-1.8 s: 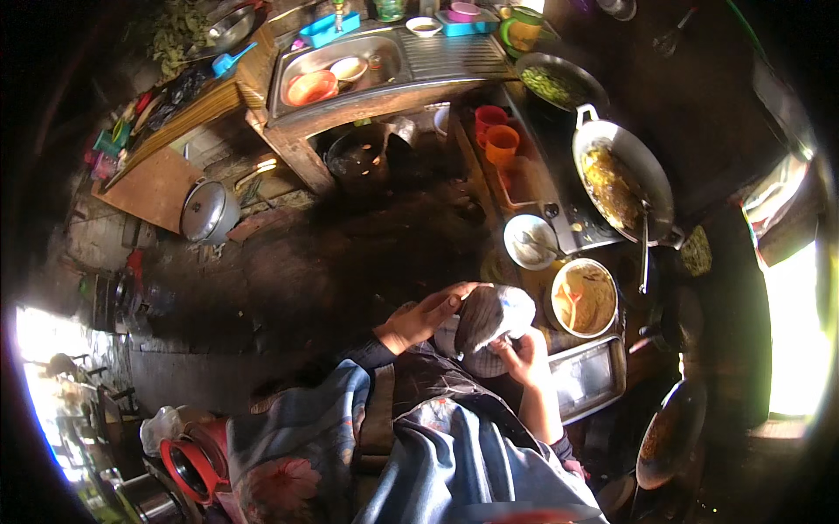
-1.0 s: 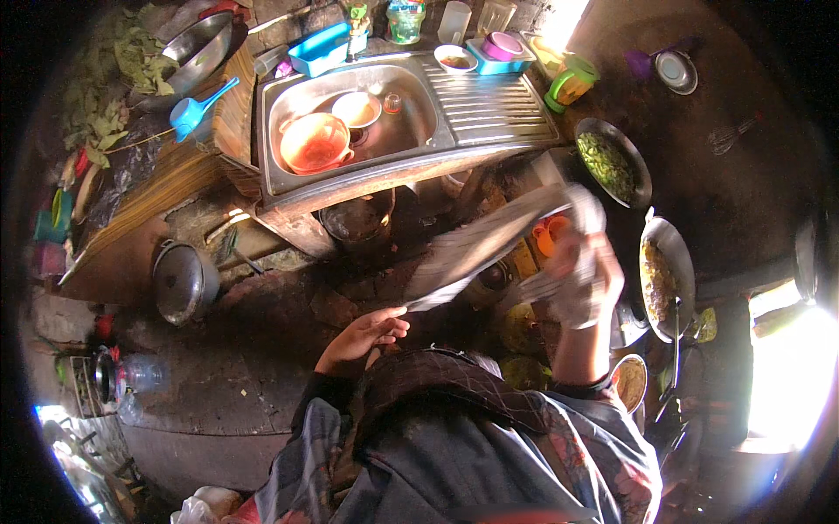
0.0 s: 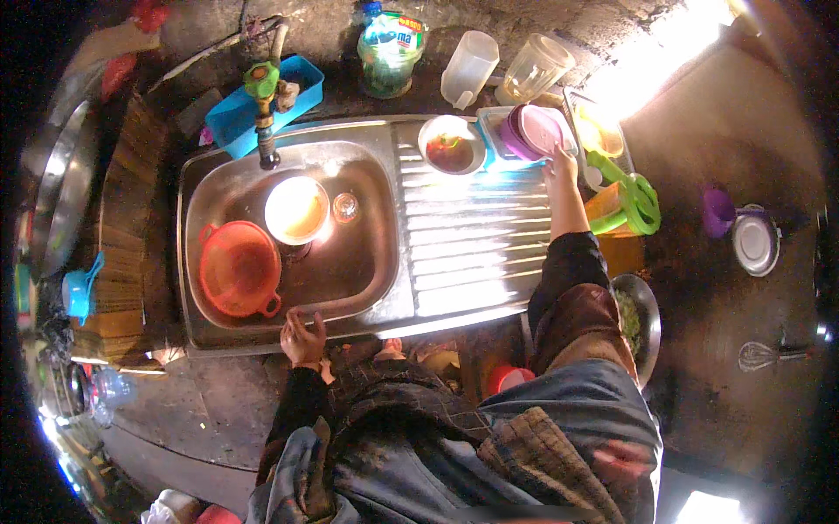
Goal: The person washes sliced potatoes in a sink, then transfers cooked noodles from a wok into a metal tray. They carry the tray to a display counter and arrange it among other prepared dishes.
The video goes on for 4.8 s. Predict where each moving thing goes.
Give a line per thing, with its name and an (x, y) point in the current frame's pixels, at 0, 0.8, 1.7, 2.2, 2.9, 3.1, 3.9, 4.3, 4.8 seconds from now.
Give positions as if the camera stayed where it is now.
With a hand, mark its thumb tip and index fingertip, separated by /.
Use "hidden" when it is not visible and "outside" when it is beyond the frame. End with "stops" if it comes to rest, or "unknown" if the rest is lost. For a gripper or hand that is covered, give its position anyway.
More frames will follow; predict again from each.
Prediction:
purple tub with pink lid: (535, 131) (533, 135) (518, 134) (538, 181) (549, 250) stops
blue rectangular food container: (519, 144) (519, 144) (519, 144) (519, 144) (525, 141) (526, 145) (518, 188) (510, 201) (488, 225)
translucent rectangular lid: (522, 134) (522, 134) (522, 134) (522, 134) (528, 134) (529, 139) (521, 184) (514, 198) (493, 223)
white bowl of red sauce: (451, 145) (451, 145) (451, 145) (451, 145) (451, 145) (451, 145) (428, 155) (435, 130) (434, 129)
sliced potatoes: hidden hidden hidden hidden (528, 135) (528, 141) (520, 185) (513, 200) (491, 215)
left hand: (315, 313)/(300, 310) (315, 316)/(302, 314) (314, 317)/(304, 315) (312, 316)/(303, 315) (314, 316)/(306, 316) (313, 315)/(306, 314) (413, 178)/(410, 175) (432, 159)/(431, 162) (428, 248)/(423, 245)
right hand: (557, 142)/(558, 145) (560, 130)/(560, 127) (513, 116)/(534, 107) (557, 205)/(549, 201) (514, 156)/(507, 159) (520, 170)/(513, 170) (504, 221)/(499, 225) (495, 244)/(489, 248) (495, 276)/(490, 273)

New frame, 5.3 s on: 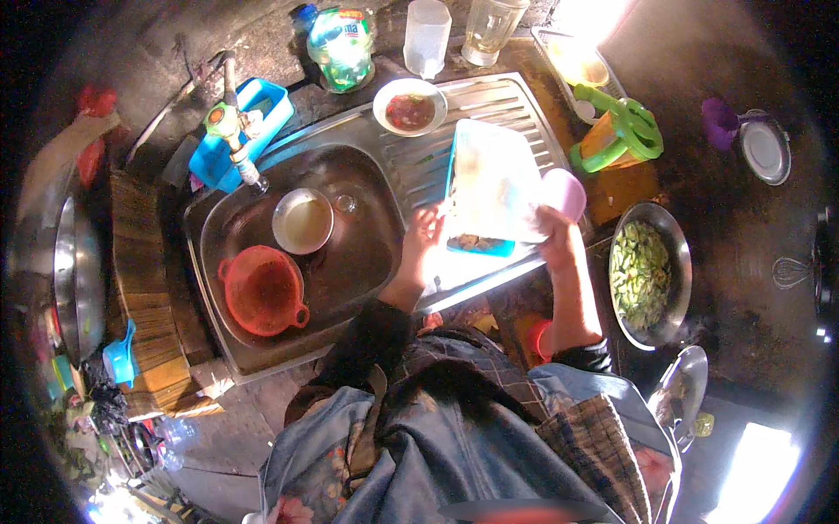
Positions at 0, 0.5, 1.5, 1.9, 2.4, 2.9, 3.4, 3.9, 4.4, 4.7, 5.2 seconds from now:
blue rectangular food container: (480, 203) (484, 191) (389, 283) (298, 315) (268, 296) (247, 286) (263, 280) (290, 282) (325, 275) (336, 284) (358, 292)
translucent rectangular lid: (497, 181) (534, 101) (506, 111) stops
sliced potatoes: (475, 236) (482, 190) (411, 268) (336, 284) (278, 284) (264, 288) stops
left hand: (444, 221)/(438, 206) (453, 240)/(438, 228) (354, 331)/(357, 312) (291, 368)/(295, 343) (246, 352)/(270, 330) (237, 348)/(271, 332) (266, 333)/(296, 325) (335, 329)/(303, 314) (341, 337)/(307, 319) (345, 343)/(313, 325) (356, 346)/(333, 324)
right hand: (544, 211)/(537, 208) (555, 122)/(552, 118) (443, 209)/(432, 206) (298, 212)/(304, 218) (277, 248)/(292, 237) (272, 240)/(289, 226) (279, 227)/(298, 214) (288, 201)/(302, 201) (352, 303)/(340, 298) (373, 343)/(369, 337) (284, 306)/(280, 295)

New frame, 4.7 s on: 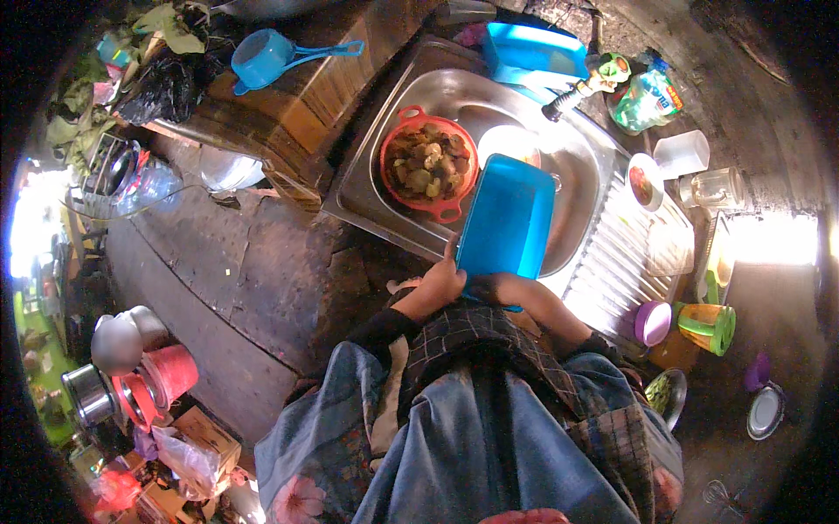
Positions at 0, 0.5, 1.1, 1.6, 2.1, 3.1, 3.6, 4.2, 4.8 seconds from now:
blue rectangular food container: (506, 228) (502, 248) (580, 258) (624, 241) stops
red plastic colander: (429, 162) (429, 162) (429, 162) (429, 162) (429, 162) (429, 162) (428, 165) (450, 157) (510, 158)
sliced potatoes: (429, 162) (429, 162) (429, 162) (429, 162) (429, 162) (429, 162) (428, 165) (450, 157) (510, 161)
small white bowl: (509, 145) (509, 145) (509, 145) (509, 145) (509, 145) (512, 219) (516, 235) stops
left hand: (459, 272)/(445, 233) (456, 281)/(452, 247) (526, 295)/(529, 253) (433, 236)/(435, 232) (394, 251)/(397, 247) (378, 252)/(381, 246) (411, 205)/(384, 178) (421, 183)/(413, 163) (468, 167)/(467, 158)
right hand: (476, 293)/(471, 285) (471, 202)/(466, 190) (593, 282)/(600, 270) (654, 191)/(655, 180) (639, 51)/(628, 49) (528, 229)/(528, 223) (465, 175)/(470, 166) (486, 178)/(492, 158) (544, 178)/(549, 171)

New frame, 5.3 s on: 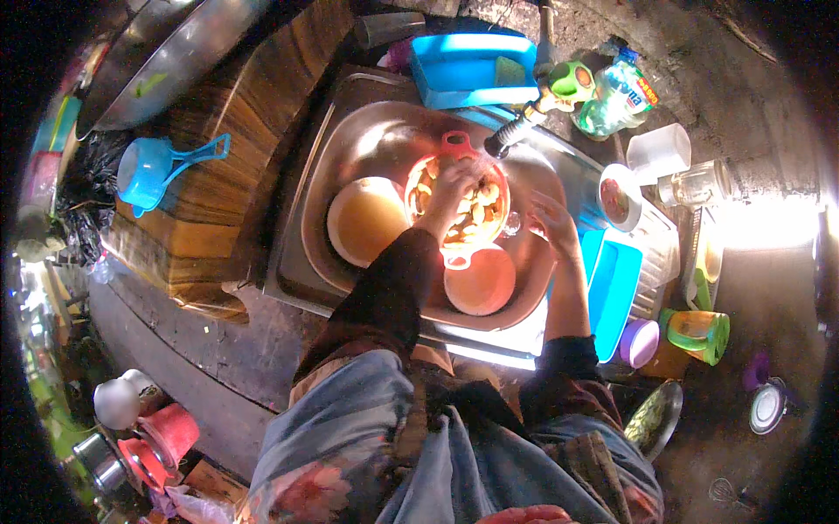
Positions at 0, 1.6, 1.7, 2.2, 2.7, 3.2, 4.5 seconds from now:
sliced potatoes: (460, 203) (450, 198) (450, 198) (454, 198) (449, 196) (454, 198) (453, 186)
left hand: (471, 176)/(472, 160) (438, 247)/(431, 225) stops
right hand: (536, 208)/(535, 195) (482, 155)/(477, 153) (482, 154)/(475, 150) (441, 191)/(441, 180) (451, 176)/(454, 161) (488, 183)/(482, 177) (392, 163)/(388, 155)

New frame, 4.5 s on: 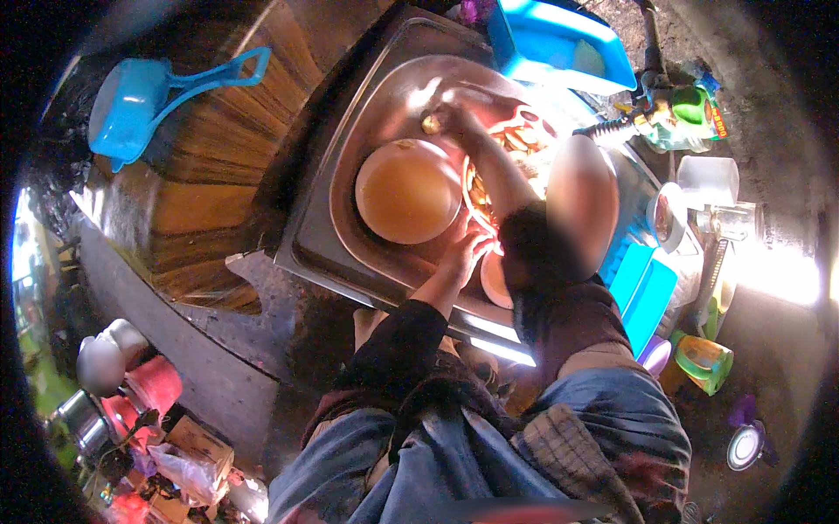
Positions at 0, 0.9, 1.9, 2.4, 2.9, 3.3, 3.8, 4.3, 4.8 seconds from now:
right hand: (436, 125)/(431, 115) (522, 179)/(520, 171) (589, 177)/(588, 165) (568, 174)/(567, 170) (576, 173)/(578, 160) (512, 194)/(502, 176) (522, 146)/(516, 132) (515, 157)/(512, 136) (520, 158)/(518, 150)

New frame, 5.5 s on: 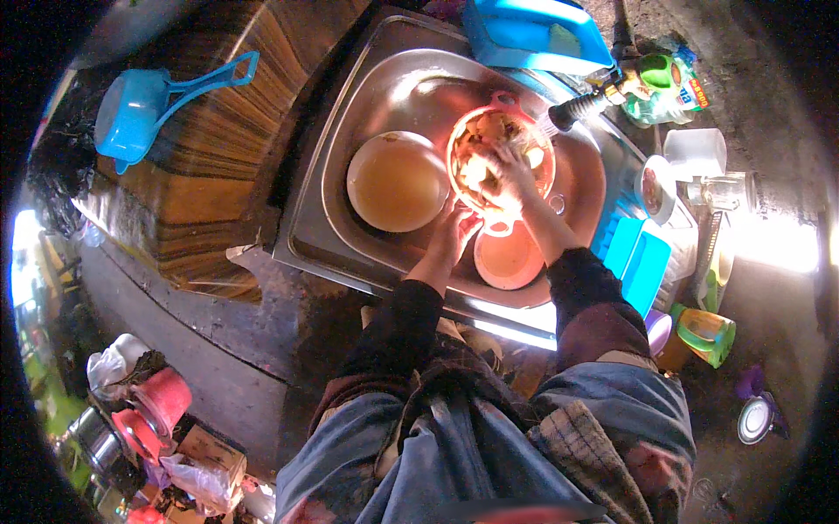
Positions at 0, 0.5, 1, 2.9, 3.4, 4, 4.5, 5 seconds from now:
left hand: (466, 210)/(463, 189) (467, 209)/(461, 187) (466, 209)/(460, 189) (553, 115)/(549, 110) (413, 246)/(403, 222) (401, 237)/(390, 223) (427, 242)/(405, 224) (441, 381)/(460, 379)
right hand: (484, 182)/(477, 148) (518, 134)/(516, 119) (507, 207)/(504, 192) (586, 167)/(582, 165) (653, 63)/(652, 49) (550, 297)/(558, 280) (374, 476)/(371, 474) (318, 496)/(316, 495)

